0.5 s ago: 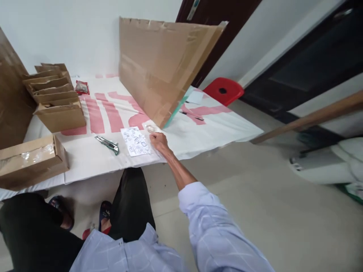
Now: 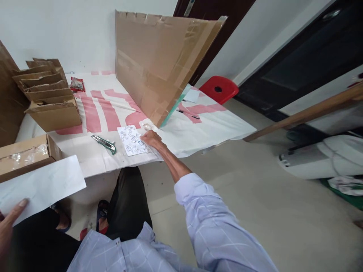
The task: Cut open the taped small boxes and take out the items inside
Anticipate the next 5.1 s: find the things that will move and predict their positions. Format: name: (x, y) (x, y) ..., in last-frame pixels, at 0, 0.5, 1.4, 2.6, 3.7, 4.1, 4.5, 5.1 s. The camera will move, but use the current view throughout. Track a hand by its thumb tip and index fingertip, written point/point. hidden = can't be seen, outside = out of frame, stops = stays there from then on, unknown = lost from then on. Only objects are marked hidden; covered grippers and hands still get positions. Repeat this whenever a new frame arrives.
paper sheet covered with stickers: (132, 141) (132, 141) (129, 142) hidden (122, 148) (115, 153) (110, 158) (103, 165)
blank white paper sheet: hidden (56, 195) (90, 181) (92, 163) (81, 163) stops
right hand: (141, 139)/(142, 141) (140, 137)/(140, 138) (132, 135)/(134, 135) unknown

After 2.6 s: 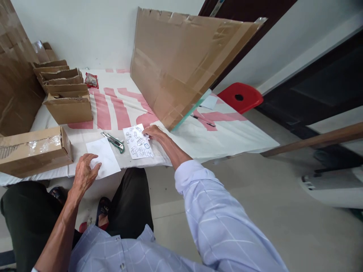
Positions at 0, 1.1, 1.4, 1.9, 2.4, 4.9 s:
paper sheet covered with stickers: hidden (134, 145) (126, 150) (121, 153) (116, 158) outside
left hand: (98, 163)/(98, 158) (123, 148)/(123, 150) (117, 154)/(116, 156) unknown

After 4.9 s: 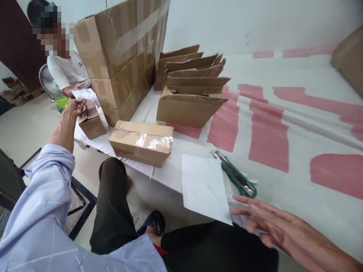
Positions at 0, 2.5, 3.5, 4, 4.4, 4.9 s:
green utility knife: (234, 173) (234, 173) (234, 173) (234, 160) (271, 170) (304, 179)
blank white paper sheet: (205, 187) (205, 187) (205, 187) (214, 171) (223, 171) (228, 169)

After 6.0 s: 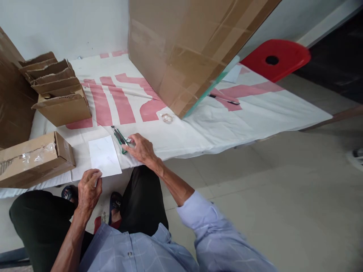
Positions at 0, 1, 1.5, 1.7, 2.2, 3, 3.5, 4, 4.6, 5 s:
green utility knife: (120, 139) (141, 142) (140, 140) (140, 138) (136, 148) (92, 161) (87, 157) (84, 167) stops
small sticker backing scrap: hidden hidden hidden hidden (133, 166) (138, 144) (138, 144) (138, 145) (141, 142) (126, 166)
left hand: (98, 175)/(103, 175) (116, 161)/(113, 154) (131, 148)/(128, 146) (134, 148)/(132, 146) (134, 167)/(131, 165) (96, 155)/(96, 155) (88, 160)/(90, 155) (102, 165)/(104, 160) (109, 169)/(110, 164) (123, 175)/(120, 162)
right hand: (125, 146)/(126, 140) (132, 149)/(133, 154) (135, 145)/(139, 152) (136, 142)/(140, 149) (144, 159)/(138, 155) (141, 146)/(141, 146) (138, 146)/(138, 146) (139, 144)/(139, 148) (141, 142)/(142, 146) (130, 166)/(132, 172)

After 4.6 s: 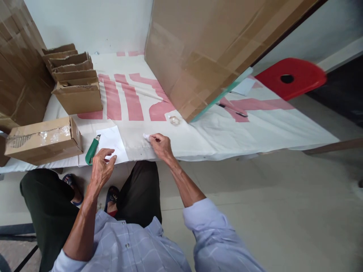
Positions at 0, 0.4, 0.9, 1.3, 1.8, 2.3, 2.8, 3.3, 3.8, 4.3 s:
small sticker backing scrap: (147, 138) (132, 154) (125, 163) (124, 164) (124, 165) (126, 161) (126, 157) (125, 160) stops
left hand: (115, 156)/(116, 153) (129, 161)/(126, 151) (130, 163)/(125, 160) (135, 168)/(126, 166) (132, 171)/(126, 165) (128, 162)/(126, 163) (127, 158)/(127, 161) (125, 159)/(123, 163) (125, 160)/(124, 164) (127, 163)/(126, 164)
right hand: (148, 137)/(148, 141) (137, 152)/(137, 160) (127, 163)/(127, 168) (125, 162)/(126, 163) (126, 161)/(128, 165) (124, 159)/(127, 161) (125, 152)/(128, 158) (124, 154)/(126, 158) (126, 153)/(127, 157) (124, 157)/(128, 162)

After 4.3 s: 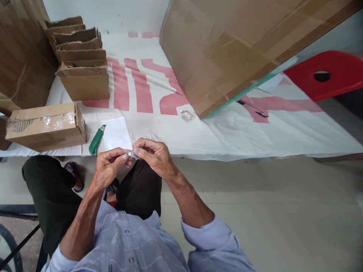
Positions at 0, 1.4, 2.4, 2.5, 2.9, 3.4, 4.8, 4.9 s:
blank white paper sheet: (116, 134) (116, 134) (116, 134) (116, 134) (129, 137) (142, 140) (139, 138) (139, 138)
small sticker backing scrap: (132, 154) (132, 153) (134, 165) (136, 165) (131, 162) (147, 163) (135, 155) (135, 155)
tiny peeled sticker: hidden hidden (126, 140) (127, 138) (135, 128) (133, 124) (126, 125) (126, 125)
left hand: (135, 156)/(133, 157) (135, 154)/(121, 137) (136, 163)/(129, 142) (135, 163)/(128, 140) (127, 160)/(131, 149) (144, 165)/(152, 153) (139, 154)/(127, 139) (140, 155)/(128, 139)
right hand: (132, 150)/(135, 155) (132, 147)/(131, 152) (128, 139)/(130, 144) (130, 137)/(132, 142) (135, 128)/(135, 130) (133, 125)/(134, 126) (132, 147)/(133, 146) (132, 151)/(135, 150)

